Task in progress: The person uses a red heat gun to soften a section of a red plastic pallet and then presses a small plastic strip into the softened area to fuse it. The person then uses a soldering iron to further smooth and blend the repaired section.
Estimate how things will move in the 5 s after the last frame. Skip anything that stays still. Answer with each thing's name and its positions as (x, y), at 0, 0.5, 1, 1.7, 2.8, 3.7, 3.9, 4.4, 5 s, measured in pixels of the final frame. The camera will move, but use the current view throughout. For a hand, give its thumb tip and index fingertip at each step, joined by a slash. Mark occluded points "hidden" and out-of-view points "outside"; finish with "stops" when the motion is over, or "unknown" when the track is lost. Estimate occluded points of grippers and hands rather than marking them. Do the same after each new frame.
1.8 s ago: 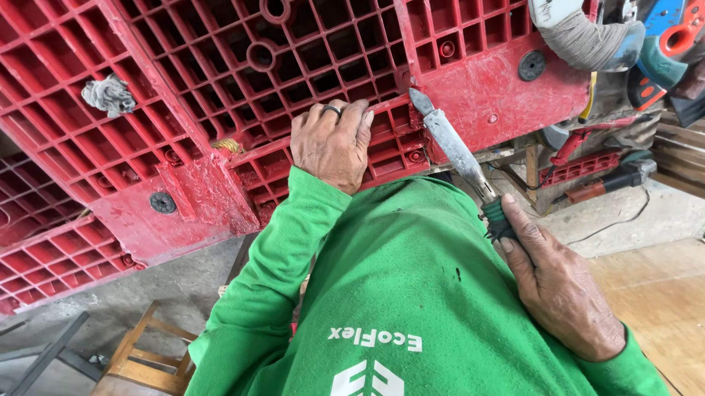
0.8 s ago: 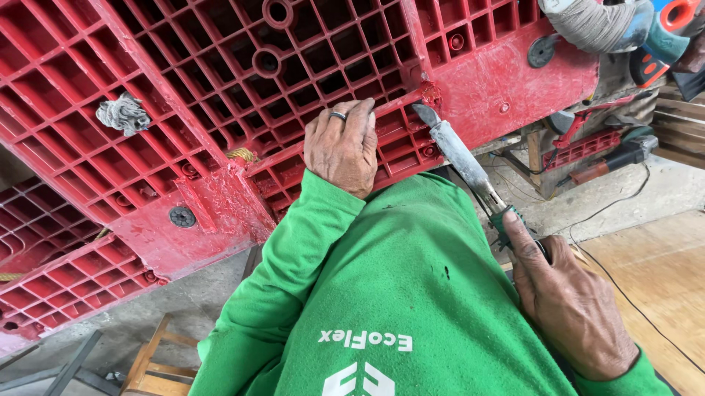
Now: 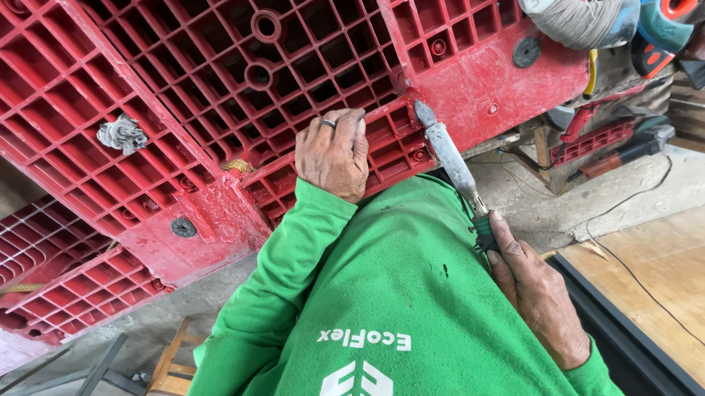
soldering iron with green handle: (470, 192) (478, 192) (481, 182) (503, 173) (505, 183) (505, 177) (504, 181) (495, 184) (460, 206)
left hand: (363, 125)/(357, 110) (363, 126)/(358, 112) (367, 127)/(355, 114) (365, 128)/(348, 127) (365, 128)/(348, 128) (354, 127)/(343, 127) (355, 126)/(346, 127) (370, 119)/(360, 111) (376, 120)/(374, 103)
right hand: (490, 262)/(497, 214) (513, 263)/(511, 216) (515, 250)/(509, 201) (555, 235)/(534, 185) (560, 241)/(537, 192) (571, 230)/(541, 183) (569, 238)/(542, 191) (532, 256)/(523, 201) (477, 280)/(481, 237)

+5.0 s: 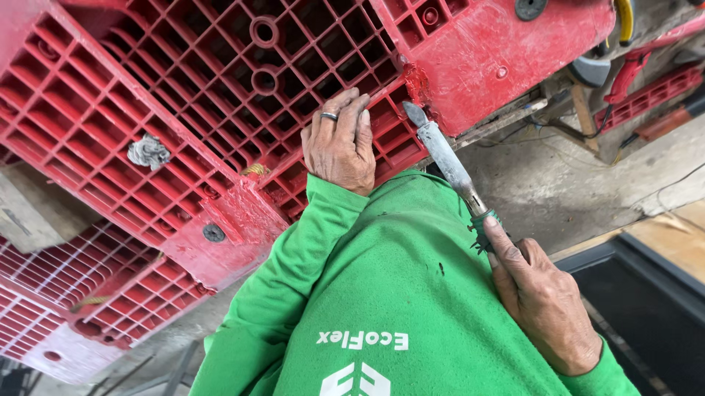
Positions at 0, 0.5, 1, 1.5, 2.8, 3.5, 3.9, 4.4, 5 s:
soldering iron with green handle: (467, 190) (458, 191) (465, 186) (472, 181) (512, 150) (531, 136) (513, 149) (510, 160) (508, 172)
right hand: (493, 265)/(491, 220) (472, 261)/(478, 215) (477, 257)/(484, 207) (487, 253)/(492, 202) (577, 212)/(552, 157) (599, 208)/(564, 152) (573, 222)/(548, 163) (557, 229)/(540, 173) (554, 233)/(536, 183)

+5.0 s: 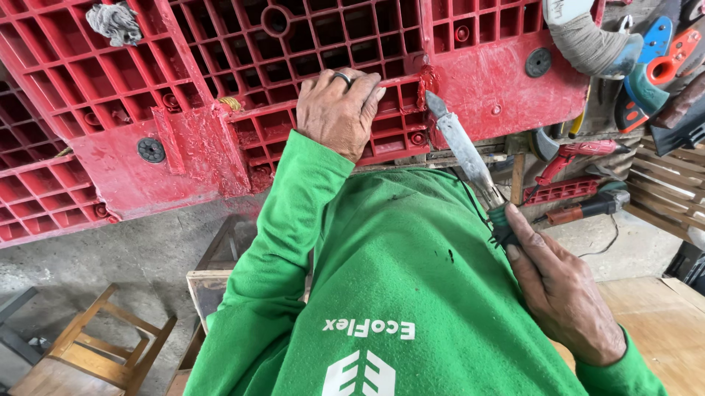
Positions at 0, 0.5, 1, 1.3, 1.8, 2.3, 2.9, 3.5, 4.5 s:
soldering iron with green handle: (487, 187) (477, 182) (485, 178) (489, 167) (502, 152) (498, 159) (487, 167) (471, 169) (472, 180)
crumpled grey rag: (113, 23) (113, 23) (113, 23) (113, 23) (113, 23) (113, 23) (113, 23) (113, 13) (391, 38)
left hand: (383, 90)/(374, 76) (385, 88)/(377, 74) (386, 88)/(377, 73) (386, 89)/(377, 73) (380, 87)/(372, 70) (367, 82)/(364, 64) (353, 81)/(347, 63) (119, 33)/outside (372, 41)/(391, 22)
right hand: (509, 251)/(507, 203) (503, 251)/(502, 204) (502, 246)/(507, 194) (511, 239)/(513, 185) (532, 230)/(529, 174) (555, 242)/(534, 184) (525, 233)/(515, 185) (497, 236)/(496, 194) (472, 247)/(486, 208)

